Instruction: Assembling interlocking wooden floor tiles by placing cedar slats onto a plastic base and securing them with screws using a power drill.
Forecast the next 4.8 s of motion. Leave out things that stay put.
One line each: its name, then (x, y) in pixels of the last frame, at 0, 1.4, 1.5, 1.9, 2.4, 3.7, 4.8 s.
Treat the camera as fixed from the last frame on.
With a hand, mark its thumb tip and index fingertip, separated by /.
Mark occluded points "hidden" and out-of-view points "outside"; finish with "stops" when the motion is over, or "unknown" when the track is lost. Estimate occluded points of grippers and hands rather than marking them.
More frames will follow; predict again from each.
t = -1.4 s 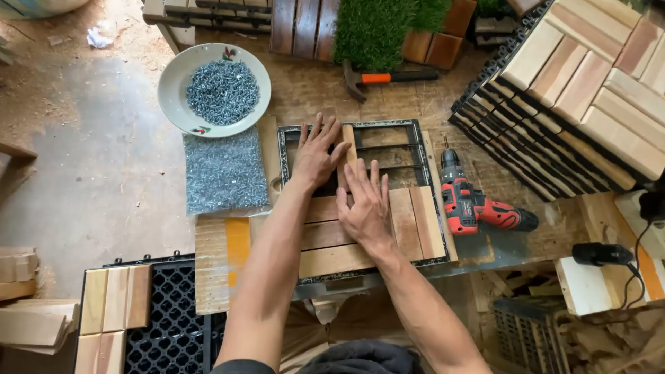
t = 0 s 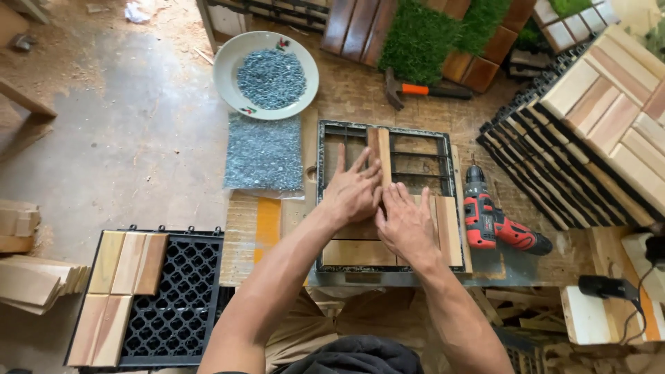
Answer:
reddish-brown wooden slat: (112, 330) (129, 323) (132, 333) (141, 353) (294, 206) (366, 142) (356, 158)
left hand: (382, 190)/(383, 172) (137, 348)/(108, 351) (129, 357)/(115, 361) (100, 365)/(126, 360) (276, 203)/(258, 181) (369, 153)/(362, 130) (151, 341)/(145, 322)
right hand: (377, 213)/(382, 191) (160, 340)/(135, 330) (155, 339)/(118, 328) (155, 359)/(103, 350) (301, 244)/(298, 205) (343, 190)/(361, 166) (179, 341)/(158, 304)

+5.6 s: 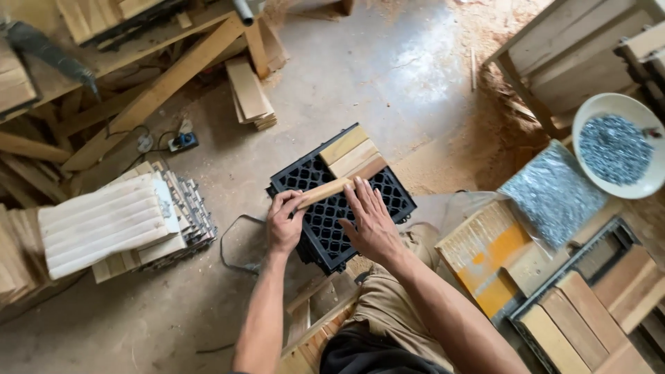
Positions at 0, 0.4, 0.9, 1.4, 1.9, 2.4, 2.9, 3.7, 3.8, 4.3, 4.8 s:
tan wooden slat: (322, 192) (371, 207) (569, 275) (613, 247) (616, 251) (601, 255) stops
brown striped wooden slat: (367, 168) (367, 168) (367, 168) (367, 168) (367, 168) (367, 168) (367, 168) (356, 170) (356, 172) (359, 184) (378, 192)
left hand: (307, 205)/(307, 197) (373, 218)/(378, 212) (578, 274)/(571, 231) (612, 254)/(619, 231) (609, 259)/(621, 238) (610, 286)/(612, 263) (501, 295)/(508, 271) (363, 214)/(333, 186) (360, 209)/(332, 183) (354, 205)/(330, 188) (356, 178)/(351, 177)
right hand: (340, 220)/(344, 185) (397, 230)/(389, 204) (567, 311)/(606, 292) (580, 268)/(607, 261) (562, 270)/(608, 271) (542, 279)/(582, 277) (475, 294)/(509, 264) (361, 183)/(374, 156) (364, 181)/(377, 155) (372, 182)/(376, 179) (405, 206)/(401, 195)

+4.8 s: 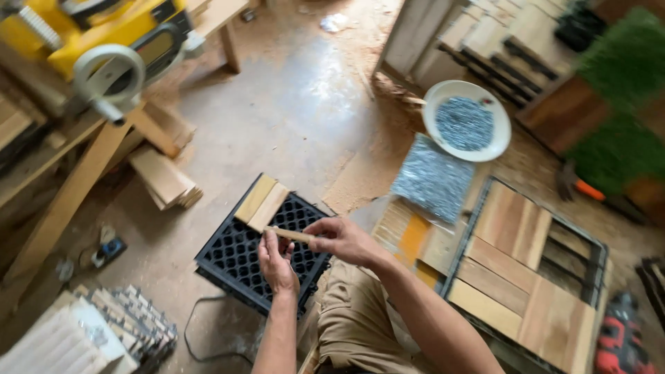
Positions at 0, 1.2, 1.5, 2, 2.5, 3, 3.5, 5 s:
brown striped wooden slat: (292, 236) (567, 277) (571, 279) stops
pale wooden slat: (268, 207) (268, 207) (268, 207) (268, 207) (268, 207) (274, 211) (279, 253) (580, 261)
left hand: (270, 230)/(269, 229) (564, 297)/(564, 266) (550, 306)/(566, 278) (520, 323)/(523, 284) (291, 241)/(279, 228) (273, 235)/(256, 225) (256, 252)/(264, 252) (580, 302)/(575, 247)
right hand: (309, 244)/(307, 233) (564, 303)/(585, 287) (548, 307)/(585, 289) (508, 300)/(546, 278) (329, 249)/(331, 220) (294, 251)/(292, 227) (299, 265)/(285, 233) (591, 299)/(613, 277)

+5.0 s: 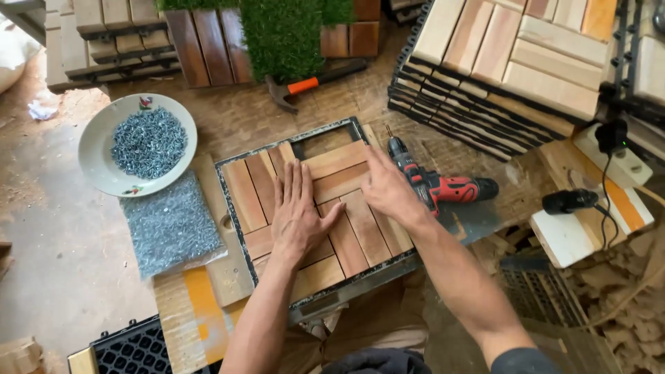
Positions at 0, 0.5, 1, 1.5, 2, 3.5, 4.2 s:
yellowish wooden slat: (82, 363) (82, 363) (82, 363) (82, 363) (82, 363) (132, 367) (327, 133)
left hand: (345, 207)/(306, 167) (349, 208)/(306, 160) (347, 204)/(304, 161) (340, 195)/(319, 171) (338, 196)/(315, 169) outside (311, 145)/(297, 133)
right hand: (365, 181)/(365, 146) (383, 175)/(373, 157) (371, 174)/(369, 162) (368, 175)/(363, 161) (323, 149)/(339, 106) outside (345, 130)/(347, 122)

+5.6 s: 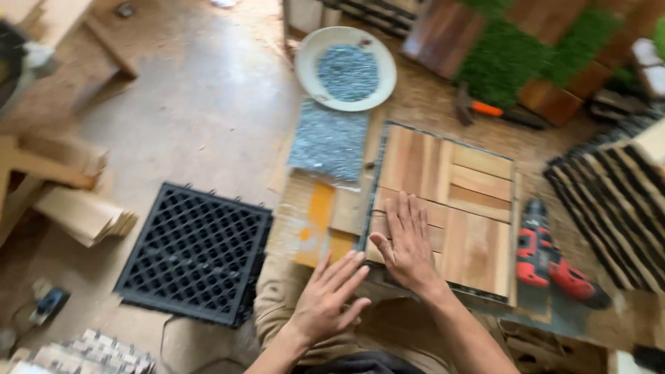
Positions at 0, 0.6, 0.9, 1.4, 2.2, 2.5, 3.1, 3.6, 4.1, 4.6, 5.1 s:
black plastic grid base: (194, 252) (204, 249) (147, 256) (81, 195) (141, 97) (461, 47) (505, 171) (455, 224) (464, 189) (454, 194) (442, 217)
left hand: (368, 298)/(367, 268) (212, 306)/(190, 316) (148, 301)/(126, 309) (101, 303)/(75, 296) (199, 254)/(162, 259) (391, 266)/(388, 241) (409, 184)/(391, 146) (360, 234)/(361, 211) (393, 281)/(387, 232) (396, 218)/(390, 184) (386, 220)/(382, 186)
right hand: (374, 238)/(388, 200) (216, 284)/(199, 264) (212, 281)/(199, 251) (232, 201)/(259, 163) (278, 272)/(295, 191) (361, 259)/(396, 189) (600, 260)/(569, 228) (544, 275)/(508, 253) (502, 298)/(503, 264) (521, 306)/(540, 282) (502, 294)/(521, 276)

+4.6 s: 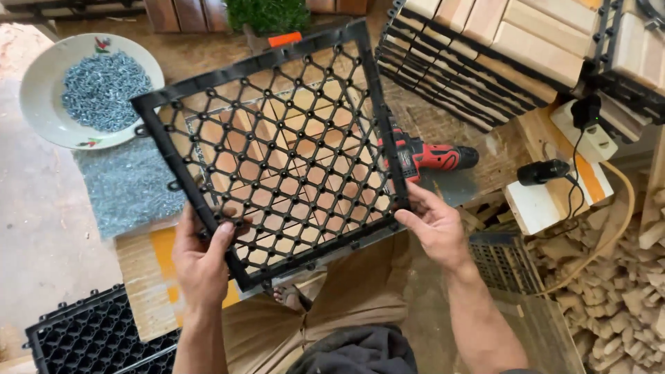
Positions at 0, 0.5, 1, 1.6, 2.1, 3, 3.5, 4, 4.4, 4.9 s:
black plastic grid base: (275, 156) (294, 177) (293, 173) (289, 164) (284, 161) (269, 165) (255, 163) (271, 164) (290, 166) (288, 162)
left hand: (226, 223)/(202, 191) (243, 217)/(214, 189) (237, 210)/(212, 184) (237, 206)/(197, 185) (289, 209)/(255, 179) (214, 205)/(201, 195) (204, 206)/(198, 194) (256, 130)/(227, 115) (272, 131)/(237, 113) (272, 131)/(238, 114)
right hand: (397, 215)/(405, 181) (386, 210)/(392, 183) (383, 205)/(386, 185) (379, 201)/(378, 186) (297, 212)/(289, 181) (269, 212)/(265, 171) (196, 163)/(184, 137) (253, 123)/(225, 102) (342, 90)/(342, 71) (352, 98)/(352, 102)

